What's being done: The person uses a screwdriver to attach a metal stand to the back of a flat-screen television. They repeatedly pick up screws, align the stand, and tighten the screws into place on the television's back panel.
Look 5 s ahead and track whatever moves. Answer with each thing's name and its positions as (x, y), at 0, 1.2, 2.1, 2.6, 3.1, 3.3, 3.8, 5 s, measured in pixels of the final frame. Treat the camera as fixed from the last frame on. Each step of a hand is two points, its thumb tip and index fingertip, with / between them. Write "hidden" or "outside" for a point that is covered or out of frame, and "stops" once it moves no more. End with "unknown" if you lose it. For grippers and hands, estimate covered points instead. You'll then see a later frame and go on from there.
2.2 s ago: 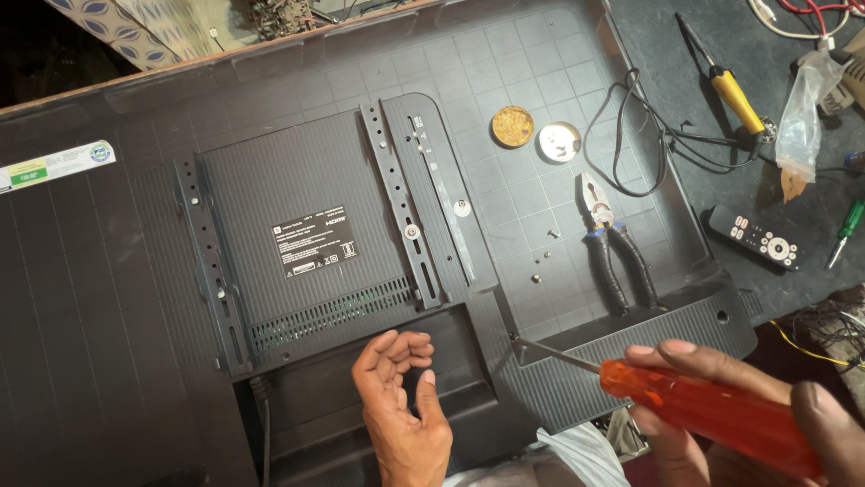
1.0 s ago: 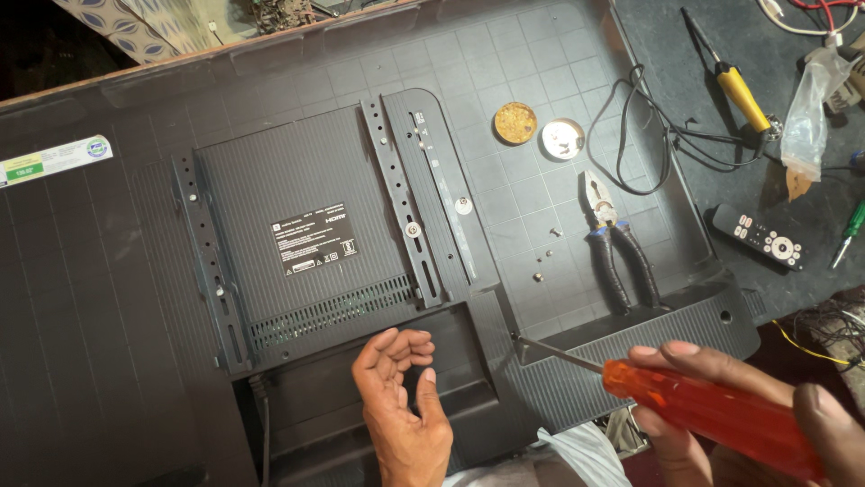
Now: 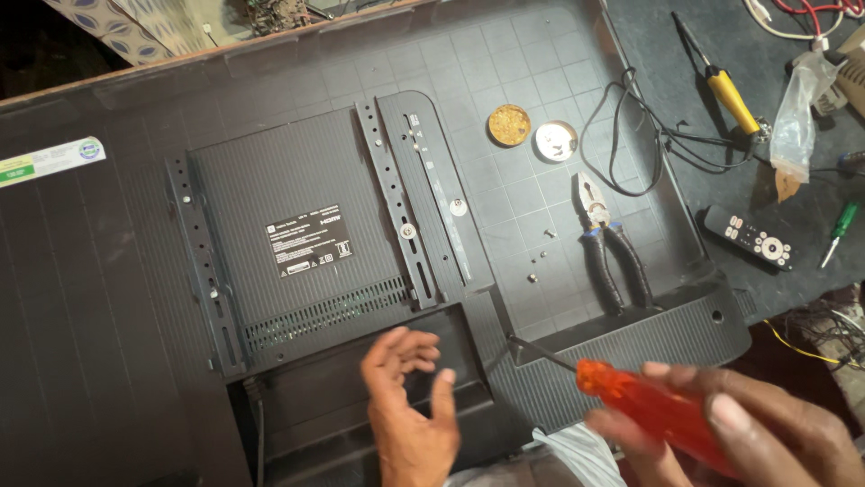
red-handled screwdriver: (632, 398) (608, 380) (558, 355) (537, 373) (529, 381) (506, 382) (498, 388) (573, 363)
left hand: (452, 371)/(405, 326) (506, 386)/(463, 333) (470, 320)/(476, 285) (544, 149)/(570, 134) (543, 150)/(570, 134) (542, 149)/(574, 134) (554, 149)/(559, 150) (555, 136)/(554, 141)
right hand: (617, 427)/(699, 370) (607, 430)/(646, 376) (598, 367)/(580, 326) (541, 392)/(548, 349) (536, 406)/(523, 369) (515, 411)/(508, 375) (504, 395)/(500, 365) (558, 387)/(625, 349)

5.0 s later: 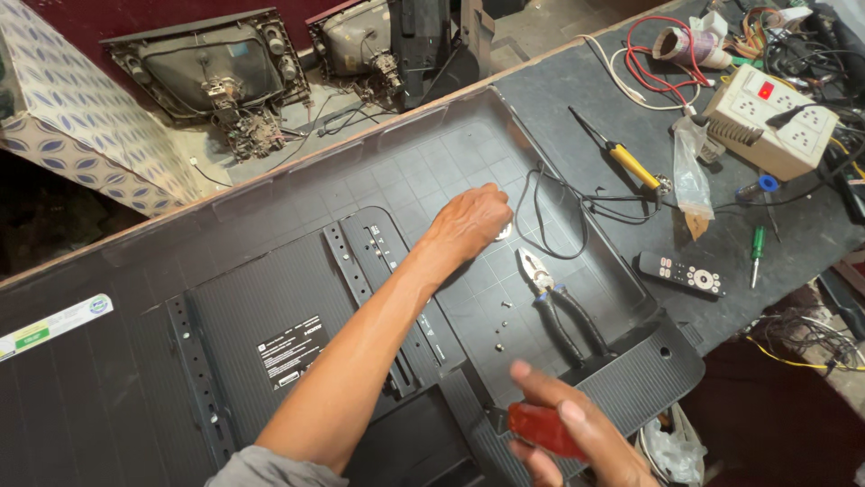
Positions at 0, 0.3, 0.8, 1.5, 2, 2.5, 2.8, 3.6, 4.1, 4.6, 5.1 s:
red-handled screwdriver: (535, 425) (521, 423) (640, 422) (625, 427) (619, 424) (562, 374) (511, 357) (417, 352) (433, 337) (430, 342) (431, 346)
small screw: hidden hidden (382, 372) (410, 396) (425, 419) (400, 370) (375, 374) (332, 424) hidden hidden hidden
left hand: (497, 219)/(497, 222) (483, 199)/(487, 195) (376, 385)/(381, 364) (395, 401)/(409, 388) (413, 422)/(426, 410) (435, 422)/(409, 374) (436, 423)/(410, 373) (411, 412)/(396, 371) (425, 345)/(433, 322) (427, 340)/(436, 321) (400, 353)/(404, 305)
right hand: (532, 449)/(568, 405) (527, 438)/(568, 396) (721, 400)/(648, 372) (626, 419)/(666, 375) (624, 423)/(627, 362) (543, 366)/(591, 344) (498, 345)/(583, 348) (409, 353)/(420, 306) (423, 346)/(448, 285) (427, 353)/(431, 280) (419, 359)/(436, 272)

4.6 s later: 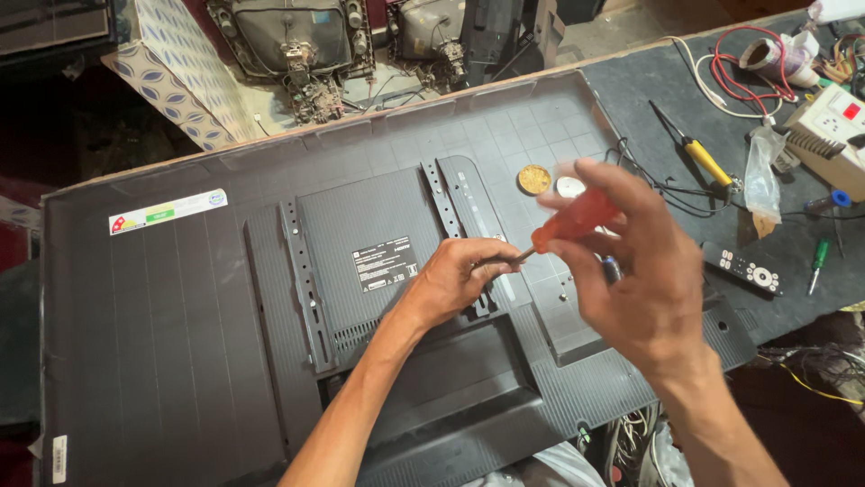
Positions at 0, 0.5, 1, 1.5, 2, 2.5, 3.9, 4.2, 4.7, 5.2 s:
red-handled screwdriver: (568, 225) (570, 227) (558, 223) (552, 218) (551, 222) (549, 213) (542, 226) (542, 227) (543, 226) (741, 236)
left hand: (509, 270)/(520, 255) (483, 277)/(495, 234) (486, 326)/(478, 241) (485, 328)/(475, 234) (486, 325)/(475, 234) (486, 325)/(475, 235) (485, 325)/(475, 234) (485, 326)/(475, 232) (486, 325)/(475, 232) (504, 226)/(512, 210)
right hand: (553, 242)/(591, 163) (548, 244)/(598, 157) (530, 235)/(570, 151) (531, 221)/(556, 142) (538, 234)/(566, 161) (524, 230)/(565, 148) (527, 233)/(549, 161) (512, 234)/(542, 162) (531, 233)/(546, 166) (725, 236)/outside

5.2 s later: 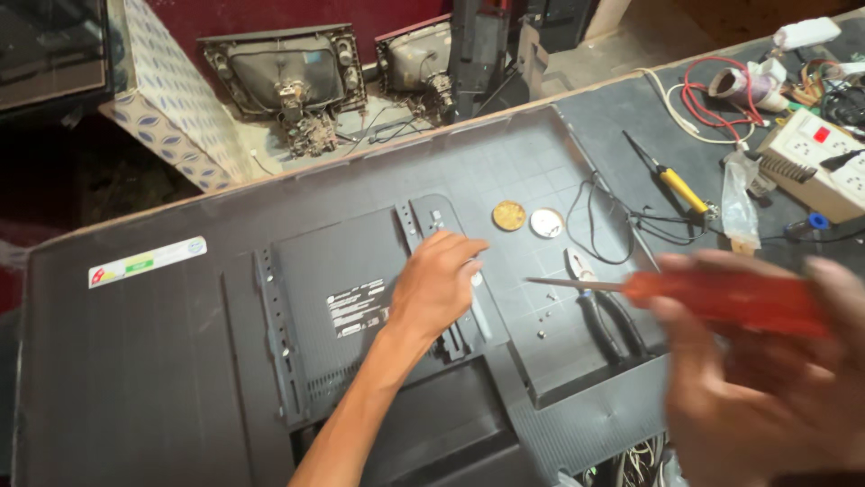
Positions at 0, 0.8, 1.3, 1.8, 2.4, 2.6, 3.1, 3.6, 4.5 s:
red-handled screwdriver: (683, 294) (785, 323) (772, 328) (731, 359) (563, 483) (557, 482) outside outside (328, 455)
small screw: hidden hidden hidden hidden (374, 457) (366, 457) (355, 463) (273, 474) (219, 471)
left hand: (476, 267)/(483, 250) (532, 231)/(534, 227) (545, 230)/(544, 229) (458, 231)/(469, 234) (357, 462)/(367, 446) (353, 462)/(364, 448) (337, 465)/(353, 455) (343, 470)/(318, 408) (323, 462)/(259, 414)
right hand: (669, 292)/(796, 247) (783, 322)/(824, 313) (767, 330)/(810, 314) (754, 377)/(797, 363) outside/(583, 441) outside/(575, 442) outside/(558, 447) outside (344, 446)/(353, 429)

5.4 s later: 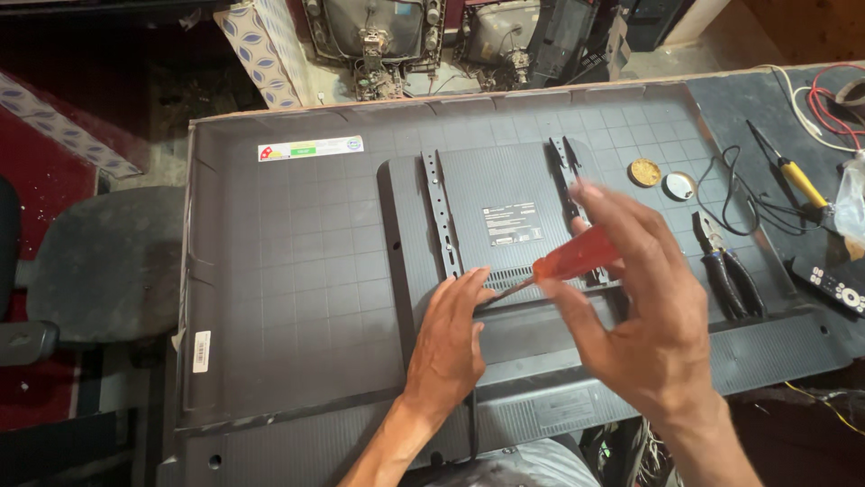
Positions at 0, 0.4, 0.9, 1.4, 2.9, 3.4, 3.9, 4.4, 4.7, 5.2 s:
red-handled screwdriver: (562, 262) (564, 271) (560, 266) (560, 257) (558, 266) (561, 264) (568, 258) outside outside outside
left hand: (478, 326)/(483, 268) (469, 335)/(471, 251) (462, 329)/(464, 253) (449, 326)/(457, 248) (461, 322)/(472, 259) (460, 324)/(475, 260) (460, 323)/(471, 258) (574, 226)/(597, 191) (669, 188)/(677, 185) (670, 201)/(674, 200)
right hand: (544, 282)/(588, 192) (540, 283)/(584, 199) (531, 277)/(583, 187) (536, 268)/(589, 180) (534, 276)/(583, 202) (530, 276)/(577, 200) (535, 276)/(595, 200) (832, 268)/outside outside outside

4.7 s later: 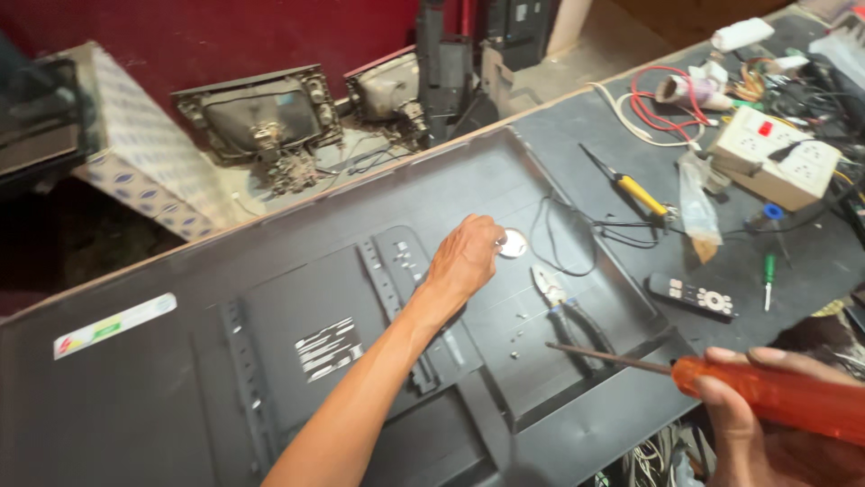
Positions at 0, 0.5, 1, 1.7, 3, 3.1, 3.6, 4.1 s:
red-handled screwdriver: (723, 381) (737, 366) (734, 368) (663, 411) outside outside (488, 463) (464, 436)
small screw: hidden hidden hidden (453, 360) (421, 451) (426, 440) (367, 423) (358, 424)
left hand: (497, 246)/(502, 242) (515, 249)/(517, 247) (518, 228)/(518, 227) (438, 368)/(449, 367) (405, 450)/(418, 450) (408, 441)/(423, 439) (406, 416)/(446, 412) (405, 420)/(436, 401)
right hand: (719, 370)/(763, 374) (730, 353)/(768, 358) (729, 357)/(770, 364) (714, 435)/(739, 405) outside/(580, 469) outside/(571, 464) (486, 447)/(548, 461) (469, 425)/(519, 410)

